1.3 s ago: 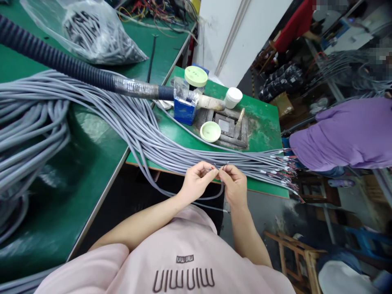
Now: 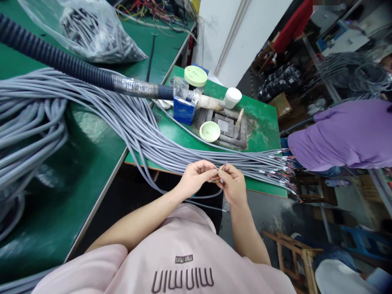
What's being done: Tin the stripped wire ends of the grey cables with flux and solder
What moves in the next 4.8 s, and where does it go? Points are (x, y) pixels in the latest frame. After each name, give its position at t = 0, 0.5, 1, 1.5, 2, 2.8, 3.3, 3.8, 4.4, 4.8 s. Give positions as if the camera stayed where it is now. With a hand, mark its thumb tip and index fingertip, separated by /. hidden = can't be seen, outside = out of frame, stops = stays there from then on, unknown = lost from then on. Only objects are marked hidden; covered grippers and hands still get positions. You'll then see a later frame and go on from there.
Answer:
grey cable with stripped wire ends: (205, 197) (205, 196) (175, 191) (202, 192) (203, 189) (210, 182) (219, 176) (220, 178) (216, 180) (206, 194)
left hand: (220, 172)/(216, 172) (215, 167)/(214, 172) (226, 184)/(222, 188) (219, 164)/(213, 166) (211, 161)/(210, 161) (199, 152)/(199, 153) (198, 152)/(198, 153) (198, 151)/(199, 153) (197, 151)/(198, 153) (201, 154)/(201, 156)
right hand: (218, 171)/(220, 176) (219, 168)/(220, 174) (228, 161)/(229, 167) (218, 155)/(220, 160) (220, 141)/(222, 145) (212, 132)/(210, 134) (231, 124)/(232, 127) (230, 125)/(228, 126) (234, 123)/(239, 126) (231, 155)/(231, 159)

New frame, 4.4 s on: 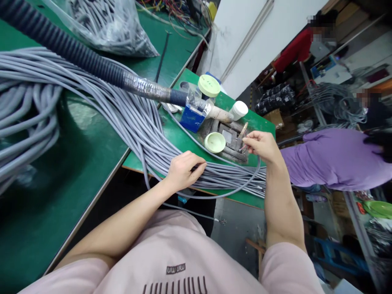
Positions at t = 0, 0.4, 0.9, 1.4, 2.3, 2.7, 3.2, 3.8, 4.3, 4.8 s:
grey cable with stripped wire ends: (220, 196) (213, 212) (212, 217) (210, 224) (211, 226) (210, 246) (204, 223) (206, 226) stops
left hand: (205, 164)/(205, 166) (209, 168)/(208, 170) (229, 185)/(222, 188) (226, 184)/(219, 189) (224, 185)/(218, 191) (228, 200)/(229, 201) (230, 195)/(232, 189) (227, 186)/(229, 183) (224, 188)/(228, 187) (228, 202)/(227, 204)
right hand: (242, 139)/(246, 142) (240, 174)/(238, 177) (230, 183)/(227, 183) (225, 191)/(222, 194) (224, 192)/(220, 196) (248, 222)/(246, 231) (221, 222)/(217, 221) (233, 207)/(227, 201) (243, 203)/(238, 195) (331, 237)/(321, 225)

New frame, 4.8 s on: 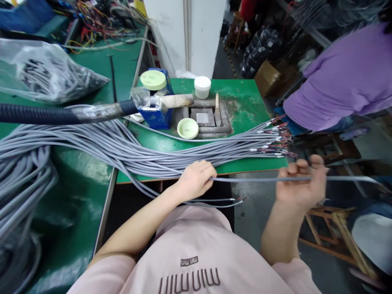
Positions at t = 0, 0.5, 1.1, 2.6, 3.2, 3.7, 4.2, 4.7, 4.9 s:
grey cable with stripped wire ends: (251, 180) (208, 219) (209, 224) (206, 223) (207, 222) (205, 220) (206, 217) (209, 211) (217, 215)
left hand: (213, 177)/(213, 179) (215, 175)/(212, 178) (200, 167)/(195, 166) (194, 160)/(191, 160) (193, 161)/(193, 160) (195, 158)/(190, 161) (208, 175)/(208, 178) (206, 171)/(204, 174) (189, 161)/(188, 164)
right hand: (325, 166)/(313, 159) (210, 193)/(205, 190) (212, 186)/(210, 195) (206, 185)/(203, 194) (205, 184)/(202, 192) (202, 187)/(201, 195) (208, 170)/(199, 169) (211, 173)/(210, 179) (223, 165)/(221, 171)

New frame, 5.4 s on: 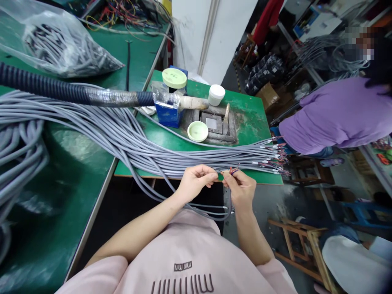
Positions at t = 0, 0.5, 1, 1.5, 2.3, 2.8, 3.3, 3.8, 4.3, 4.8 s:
grey cable with stripped wire ends: (219, 219) (217, 200) (213, 188) (214, 187) (221, 187) (221, 187) (221, 184) (217, 187) (219, 185) (222, 187)
left hand: (221, 174)/(215, 176) (189, 151)/(188, 154) (194, 156)/(193, 158) stops
right hand: (224, 173)/(222, 179) (223, 138)/(226, 149) (197, 131)/(203, 137) (198, 132)/(201, 135) (217, 122)/(219, 127) (217, 123)/(219, 126) (217, 119)/(223, 126) (197, 130)/(201, 136) (204, 125)/(209, 131) (217, 122)/(220, 128)

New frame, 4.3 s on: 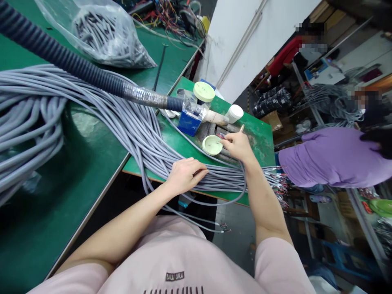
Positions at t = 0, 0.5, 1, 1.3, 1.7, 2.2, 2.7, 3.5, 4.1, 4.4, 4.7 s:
grey cable with stripped wire ends: (224, 204) (222, 205) (222, 204) (222, 204) (223, 212) (216, 243) (218, 245) (217, 256) stops
left hand: (207, 171)/(205, 171) (208, 170)/(205, 171) (208, 170)/(205, 172) (208, 170)/(206, 171) (209, 171)/(206, 172) (226, 182)/(223, 180) (232, 191)/(231, 182) (231, 204)/(226, 206) (232, 206)/(227, 206) (229, 203)/(226, 203) (228, 201)/(225, 200)
right hand: (221, 141)/(224, 148) (231, 140)/(232, 146) (230, 141)/(231, 145) (230, 141)/(231, 146) (231, 151)/(231, 160) (225, 180)/(223, 189) (234, 192)/(235, 179) (226, 182)/(225, 194) (237, 165)/(233, 178) (233, 182)/(226, 187) (226, 181)/(226, 194)

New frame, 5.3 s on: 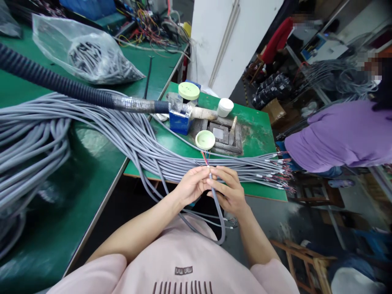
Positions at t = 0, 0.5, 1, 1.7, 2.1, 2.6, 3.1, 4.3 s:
grey cable with stripped wire ends: (216, 243) (243, 210) (233, 195) (228, 200) (233, 200) (231, 184) (229, 183) (229, 240)
left hand: (212, 169)/(215, 173) (190, 156)/(193, 154) (187, 155)/(190, 154) (188, 155)/(190, 155) (188, 155)/(190, 155) (188, 155)/(190, 155) (187, 156)/(190, 155) (210, 179)/(217, 177)
right hand: (212, 192)/(206, 184) (237, 139)/(230, 136) (217, 128)/(214, 131) (209, 133)/(207, 137) (215, 129)/(212, 131) (232, 117)/(228, 122) (227, 120)/(225, 126) (218, 199)/(215, 194)

